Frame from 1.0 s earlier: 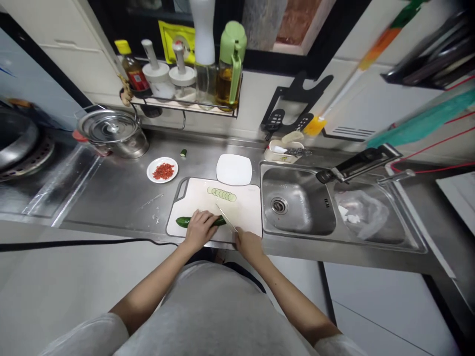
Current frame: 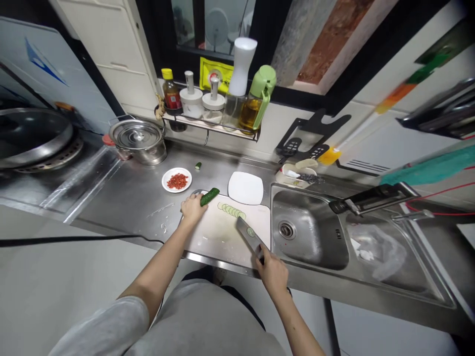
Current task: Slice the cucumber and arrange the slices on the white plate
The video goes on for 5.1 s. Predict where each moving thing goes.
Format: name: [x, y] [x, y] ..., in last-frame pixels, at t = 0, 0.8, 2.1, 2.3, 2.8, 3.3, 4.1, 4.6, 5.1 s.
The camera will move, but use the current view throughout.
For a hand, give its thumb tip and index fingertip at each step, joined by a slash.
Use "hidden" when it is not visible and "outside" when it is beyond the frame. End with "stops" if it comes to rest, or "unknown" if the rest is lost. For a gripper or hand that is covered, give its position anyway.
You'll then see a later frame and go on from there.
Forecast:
kitchen knife: [252, 240] [249, 239] [241, 249] [240, 251] [244, 252] [238, 243] [222, 242] stops
cucumber slice: [251, 232] [248, 231] [227, 234] [227, 235] [217, 234] [209, 227] stops
left hand: [208, 204]/[203, 195] [204, 205]/[200, 190] [232, 239]/[231, 236] [232, 240]/[230, 238] [219, 232]/[217, 232] [207, 222]/[210, 218] [204, 227]/[205, 223] stops
right hand: [260, 256]/[262, 245] [257, 254]/[259, 245] [245, 260]/[243, 246] [245, 261]/[244, 247] [256, 264]/[254, 253] [244, 253]/[244, 250] [230, 251]/[230, 252] [230, 251]/[230, 252] [228, 260]/[229, 252]

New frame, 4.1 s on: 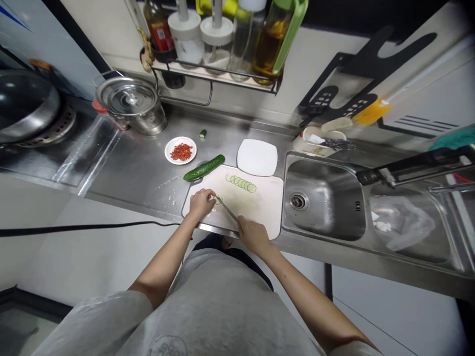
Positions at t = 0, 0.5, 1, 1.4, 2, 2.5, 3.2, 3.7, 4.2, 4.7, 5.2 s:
kitchen knife: [232, 215] [231, 214] [231, 214] [231, 214] [237, 220] [242, 224] [272, 216] [279, 223] [247, 218] [239, 215] [239, 215]
cucumber slice: [217, 200] [218, 201] [218, 200] [218, 201] [219, 201] [214, 200] [203, 198] stops
cucumber slice: [252, 188] [252, 188] [252, 188] [252, 188] [252, 188] [252, 188] [252, 188] [252, 188] [226, 202] stops
left hand: [213, 200]/[214, 196] [214, 199]/[215, 196] [213, 199]/[215, 196] [213, 199]/[215, 196] [216, 201]/[216, 197] [208, 199]/[210, 196] [241, 192]/[242, 186] [251, 189]/[254, 189] [223, 198]/[225, 196] stops
right hand: [240, 223]/[240, 224] [240, 223]/[240, 224] [238, 231]/[239, 223] [241, 228]/[238, 222] [248, 235]/[245, 230] [254, 236]/[252, 236] [278, 228]/[279, 225] [285, 236]/[286, 232] [257, 231]/[256, 229] [248, 228]/[248, 226] [248, 227]/[247, 225]

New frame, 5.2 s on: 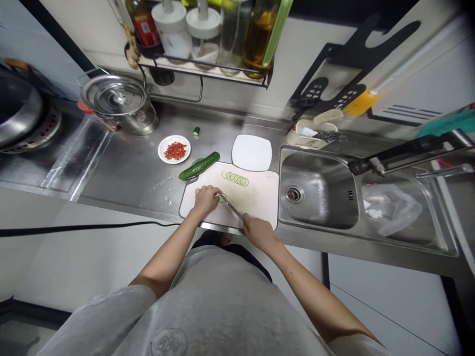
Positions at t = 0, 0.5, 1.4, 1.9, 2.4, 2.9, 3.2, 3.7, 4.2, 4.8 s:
kitchen knife: [236, 211] [235, 211] [243, 217] [244, 218] [267, 213] [273, 215] [263, 212] [236, 212] [233, 209] [233, 209]
cucumber slice: [223, 199] [222, 199] [224, 199] [201, 195] [200, 196] [200, 196] [200, 196] hidden hidden hidden
cucumber slice: [245, 182] [245, 182] [245, 182] [245, 182] [245, 182] [247, 183] [229, 197] [221, 197] stops
left hand: [218, 197]/[222, 194] [218, 197]/[221, 194] [218, 198]/[222, 196] [196, 195]/[198, 193] [236, 186]/[237, 181] [245, 182]/[247, 183] [228, 194]/[229, 194] [216, 195]/[219, 191] stops
right hand: [245, 222]/[244, 220] [247, 223]/[243, 218] [258, 232]/[252, 226] [256, 229]/[251, 225] [271, 225]/[272, 220] [278, 228]/[277, 223] [270, 226]/[269, 222] [246, 223]/[245, 221] [243, 221]/[242, 219] [241, 225]/[240, 219]

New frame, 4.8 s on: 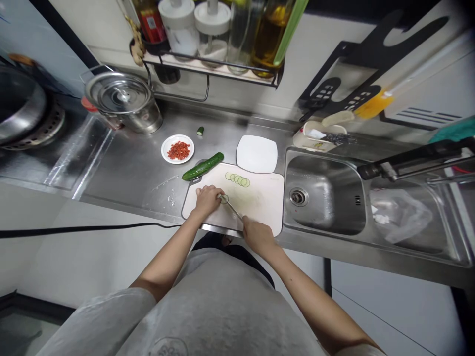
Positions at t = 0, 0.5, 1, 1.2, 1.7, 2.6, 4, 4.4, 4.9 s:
kitchen knife: [236, 212] [235, 211] [236, 212] [237, 213] [244, 224] [247, 224] [274, 219] [264, 218] [239, 215]
cucumber slice: [224, 199] [224, 198] [225, 199] [225, 200] [226, 201] [205, 199] [203, 199] [203, 199] hidden
cucumber slice: [246, 183] [246, 183] [246, 183] [246, 183] [246, 183] [246, 183] [246, 185] [228, 200] [224, 200]
left hand: [219, 198]/[223, 195] [219, 198]/[224, 196] [218, 198]/[223, 196] [218, 198]/[223, 195] [220, 199]/[224, 197] [200, 197]/[201, 192] [244, 183]/[248, 184] [224, 199]/[228, 196] [217, 197]/[220, 196]
right hand: [245, 229]/[244, 223] [241, 235]/[242, 221] [248, 230]/[244, 224] [250, 232]/[245, 226] [261, 243]/[253, 235] [260, 238]/[255, 237] [279, 230]/[279, 226] [269, 230]/[269, 228] [249, 228]/[248, 226]

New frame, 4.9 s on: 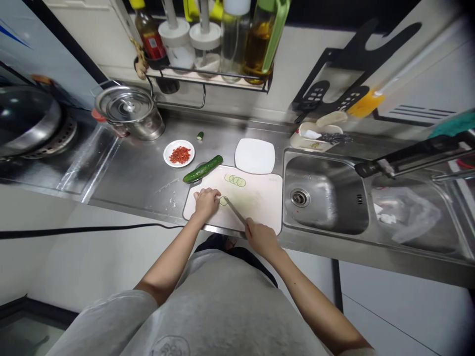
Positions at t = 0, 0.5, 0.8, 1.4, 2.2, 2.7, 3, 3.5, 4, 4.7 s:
kitchen knife: [238, 215] [236, 214] [235, 213] [235, 213] [234, 212] [235, 213] [238, 217] [247, 224] [248, 225] [265, 218]
cucumber slice: [223, 201] [224, 200] [223, 200] [224, 200] [224, 201] [224, 200] [224, 200] [227, 201] [208, 199] [205, 199]
left hand: [217, 198]/[220, 196] [219, 199]/[223, 197] [218, 199]/[223, 197] [218, 199]/[223, 197] [218, 200]/[223, 197] [218, 200]/[223, 197] [219, 200]/[222, 197] [220, 201]/[225, 199] [202, 200]/[204, 194] [234, 189]/[234, 181]
right hand: [248, 227]/[247, 226] [245, 225]/[245, 226] [244, 225]/[244, 224] [245, 225]/[244, 224] [245, 226]/[243, 224] [247, 227]/[244, 225] [253, 234]/[248, 231] [258, 238]/[253, 234] [259, 236]/[253, 235] [270, 229]/[269, 226]

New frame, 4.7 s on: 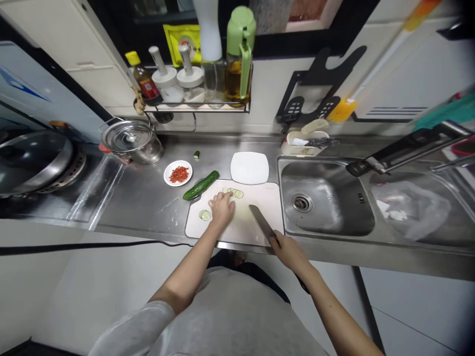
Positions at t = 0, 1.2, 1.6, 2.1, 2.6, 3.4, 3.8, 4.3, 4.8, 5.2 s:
kitchen knife: [265, 227] [241, 225] [240, 224] [239, 226] [239, 225] [238, 226] [241, 228] [249, 234] [249, 234] [256, 231]
cucumber slice: [239, 194] [226, 214] [226, 214] [227, 214] [227, 214] [226, 214] [226, 213] [224, 215] [207, 215] hidden
left hand: [231, 201]/[231, 194] [219, 212]/[223, 209] [221, 213]/[224, 210] [221, 213]/[225, 210] [221, 213]/[225, 210] [221, 214]/[225, 211] [221, 215]/[223, 211] [219, 215]/[221, 214] [200, 215]/[202, 211] [218, 208]/[219, 203]
right hand: [271, 238]/[271, 236] [252, 237]/[252, 237] [250, 237]/[250, 236] [250, 237]/[249, 236] [250, 237]/[248, 236] [253, 240]/[249, 236] [258, 246]/[254, 239] [262, 247]/[258, 245] [261, 246]/[258, 246] [265, 242]/[264, 239]

